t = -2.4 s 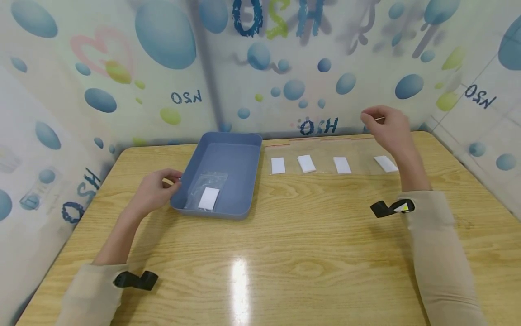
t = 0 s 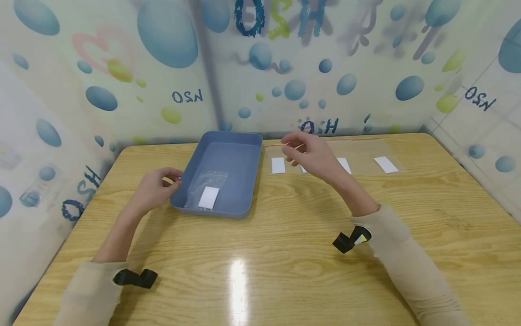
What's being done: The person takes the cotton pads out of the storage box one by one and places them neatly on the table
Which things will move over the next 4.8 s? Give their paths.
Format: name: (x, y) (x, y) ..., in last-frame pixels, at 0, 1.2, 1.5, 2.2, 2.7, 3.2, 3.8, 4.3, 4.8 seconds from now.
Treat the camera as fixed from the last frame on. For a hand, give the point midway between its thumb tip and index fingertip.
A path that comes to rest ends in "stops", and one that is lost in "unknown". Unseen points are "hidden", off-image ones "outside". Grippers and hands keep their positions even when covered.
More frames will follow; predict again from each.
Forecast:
right hand: (278, 147) (241, 165) (235, 169) (223, 179) (220, 181) (217, 187) (209, 189) (203, 188) (206, 185)

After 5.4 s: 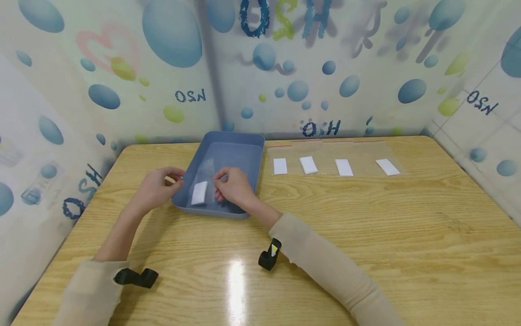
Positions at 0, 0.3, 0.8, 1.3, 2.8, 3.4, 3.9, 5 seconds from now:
clear zip bag with white cotton pad: (204, 185) (207, 179) (212, 172) (219, 169) (268, 158) (280, 163) (287, 172) (286, 193)
right hand: (208, 181) (210, 178) (216, 172) (224, 169) (273, 159) (284, 164) (290, 173) (294, 191)

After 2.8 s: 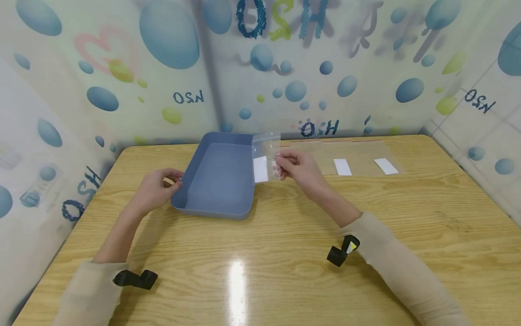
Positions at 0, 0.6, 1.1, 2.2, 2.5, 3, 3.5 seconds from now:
clear zip bag with white cotton pad: (266, 158) (278, 163) (285, 172) (285, 193) stops
right hand: (271, 159) (282, 164) (288, 173) (292, 191) (292, 193) (294, 191) (299, 184)

